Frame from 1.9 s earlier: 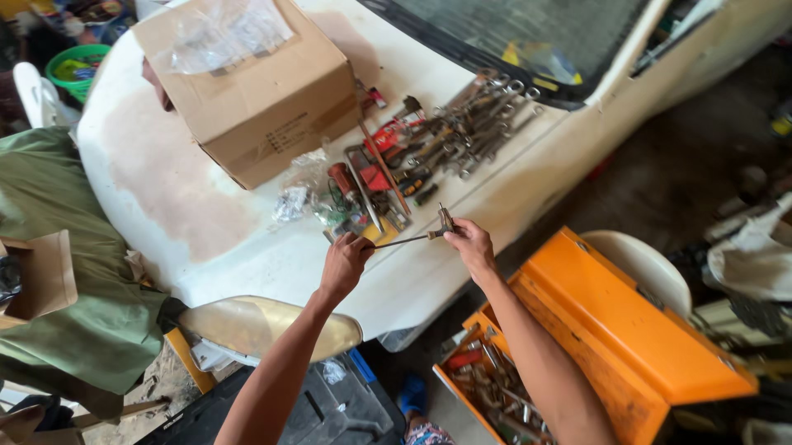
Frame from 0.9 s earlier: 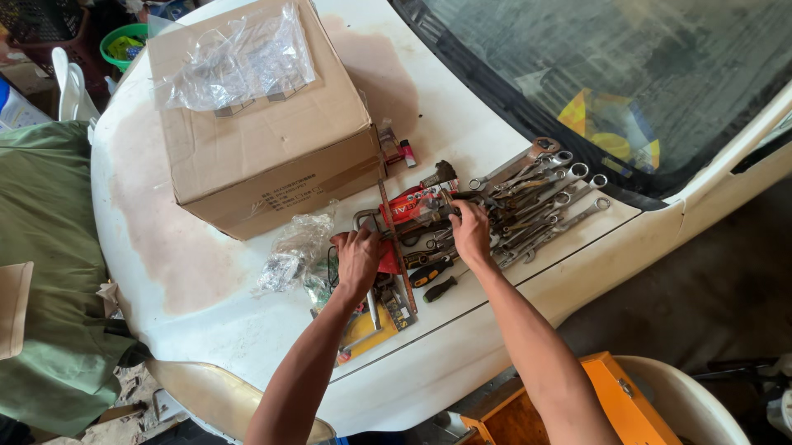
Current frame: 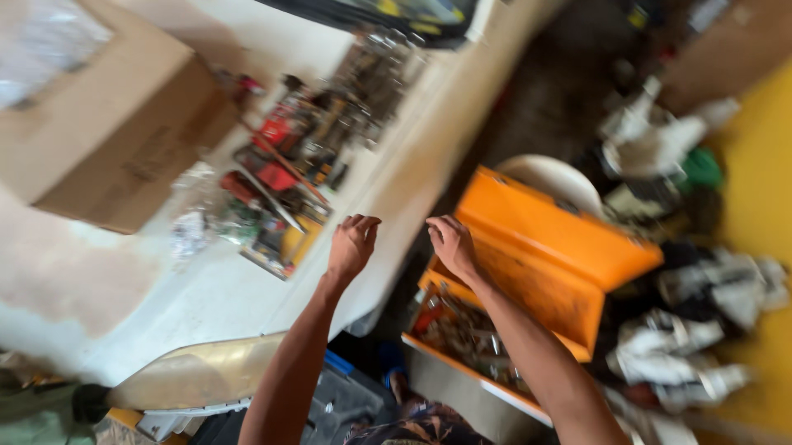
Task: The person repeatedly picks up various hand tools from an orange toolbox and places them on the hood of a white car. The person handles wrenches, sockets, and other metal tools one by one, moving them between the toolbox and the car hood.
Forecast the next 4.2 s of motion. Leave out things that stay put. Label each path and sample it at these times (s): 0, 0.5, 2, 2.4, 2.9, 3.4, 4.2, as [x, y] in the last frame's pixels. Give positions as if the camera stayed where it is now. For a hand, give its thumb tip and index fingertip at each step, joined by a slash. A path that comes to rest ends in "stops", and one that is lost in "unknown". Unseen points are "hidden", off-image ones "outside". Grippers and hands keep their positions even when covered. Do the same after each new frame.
thick steel extension bar: hidden hidden [497, 334] [503, 334] [526, 340] [530, 338] [433, 286]
left hand: [374, 226]/[377, 223] [481, 279]/[480, 278] [475, 339]/[475, 331] [489, 337]/[488, 328] [493, 340]/[497, 331] [512, 340]/[505, 323] [408, 291]/[406, 280]
right hand: [432, 230]/[430, 220] [546, 314]/[548, 303] [506, 349]/[508, 343] [515, 340]/[526, 332] [553, 351]/[556, 345] [556, 351]/[556, 347] [461, 287]/[459, 278]

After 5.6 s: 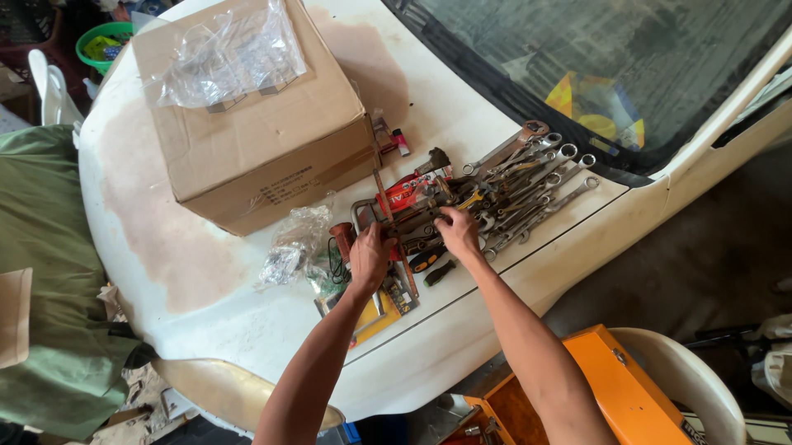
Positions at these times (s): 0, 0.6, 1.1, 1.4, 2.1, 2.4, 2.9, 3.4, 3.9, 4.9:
left hand: [394, 240]/[384, 232] [400, 255]/[393, 240] [467, 360]/[466, 348] outside/[520, 428] outside outside outside outside outside [508, 424]/[507, 428]
right hand: [437, 220]/[442, 209] [458, 260]/[464, 245] [520, 389]/[526, 370] outside outside outside outside outside outside outside

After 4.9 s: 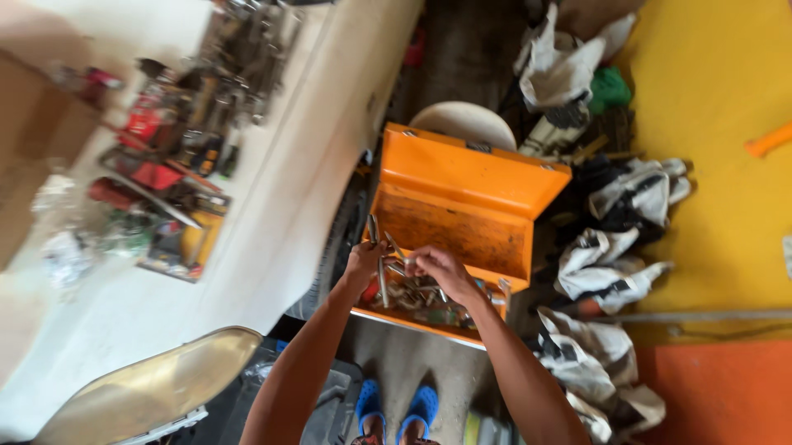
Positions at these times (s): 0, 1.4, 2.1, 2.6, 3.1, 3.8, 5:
bunch of slim metal wrenches: [382, 261] [202, 168] [170, 121] [178, 122] [171, 117] hidden hidden
left hand: [383, 241]/[388, 246] [206, 182]/[210, 191] [173, 134]/[172, 135] [181, 138]/[170, 132] [172, 139]/[166, 128] [276, 179]/[274, 165] [466, 231]/[468, 212]
right hand: [419, 261]/[410, 261] [214, 163]/[210, 163] [199, 121]/[182, 109] [196, 119]/[190, 105] [212, 127]/[207, 113] [315, 190]/[314, 165] [513, 267]/[526, 243]

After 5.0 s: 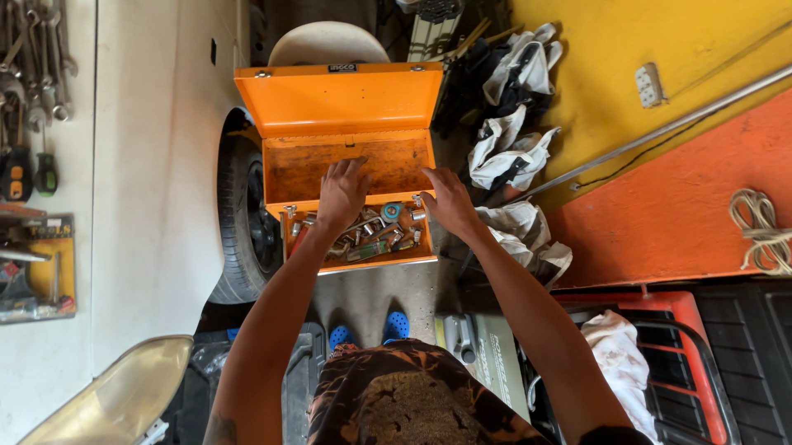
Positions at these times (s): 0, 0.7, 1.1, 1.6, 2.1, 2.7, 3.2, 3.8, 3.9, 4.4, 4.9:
long screwdriver with black and yellow handle: hidden hidden [382, 243] [377, 245] [308, 233] [181, 256] [106, 225] outside outside outside hidden
left hand: [367, 178]/[362, 158] [353, 238]/[352, 233] [347, 250]/[345, 250] [341, 254]/[339, 250] [264, 216]/[274, 221] [75, 250]/[94, 243] [141, 257]/[117, 241] outside outside outside [39, 201]/[25, 190]
right hand: [422, 194]/[425, 168] [405, 239]/[404, 231] [404, 243]/[400, 233] [408, 242]/[401, 233] [339, 246]/[334, 234] [239, 263]/[236, 250] [147, 263]/[153, 259] [95, 218]/[93, 206] [85, 200]/[81, 190] [77, 185]/[70, 176] [105, 182]/[86, 166]

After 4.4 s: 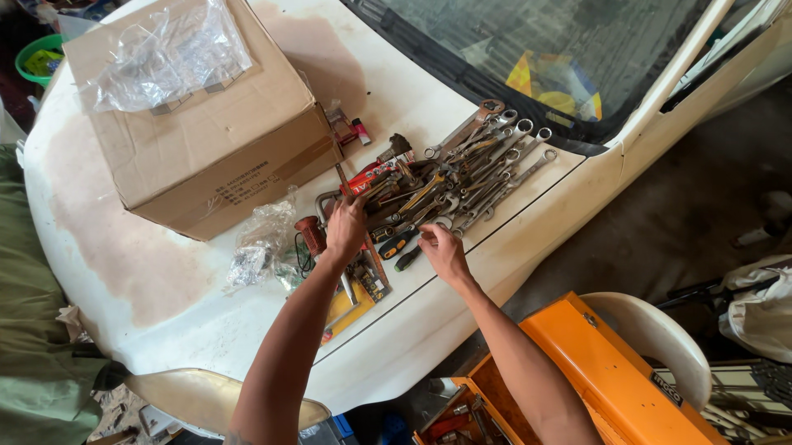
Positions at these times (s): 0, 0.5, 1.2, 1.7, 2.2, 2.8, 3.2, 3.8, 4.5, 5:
left hand: [362, 213]/[364, 198] [404, 250]/[407, 236] [493, 409]/[500, 398] outside outside outside/[466, 444] outside outside outside [518, 444]/[522, 440]
right hand: [420, 240]/[422, 228] [441, 267]/[445, 248] outside/[548, 430] outside outside outside outside outside outside outside

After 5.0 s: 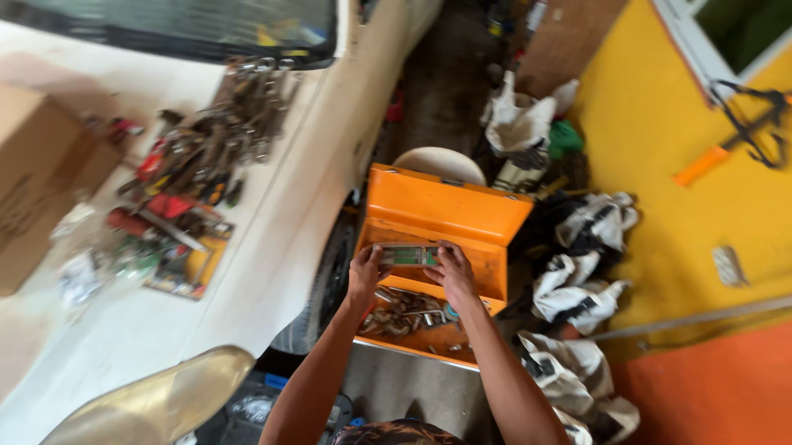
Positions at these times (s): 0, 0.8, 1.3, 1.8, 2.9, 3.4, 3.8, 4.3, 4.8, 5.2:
green and clear plastic tool pack: [408, 256] [261, 253] [180, 178] [168, 180] hidden hidden hidden hidden hidden hidden
left hand: [377, 247]/[384, 249] [236, 265]/[235, 268] [156, 203]/[150, 206] [153, 217]/[155, 217] [327, 228]/[325, 220] [437, 229]/[438, 217] [473, 239]/[469, 223] [455, 246]/[453, 230] [425, 317]/[423, 314] [413, 322]/[418, 322]
right hand: [442, 248]/[438, 244] [295, 231]/[298, 228] [200, 158]/[203, 153] [192, 161]/[179, 160] [340, 228]/[335, 222] [446, 243]/[434, 239] [475, 232]/[471, 220] [467, 235]/[452, 236] [453, 329]/[454, 325] [442, 329]/[440, 324]

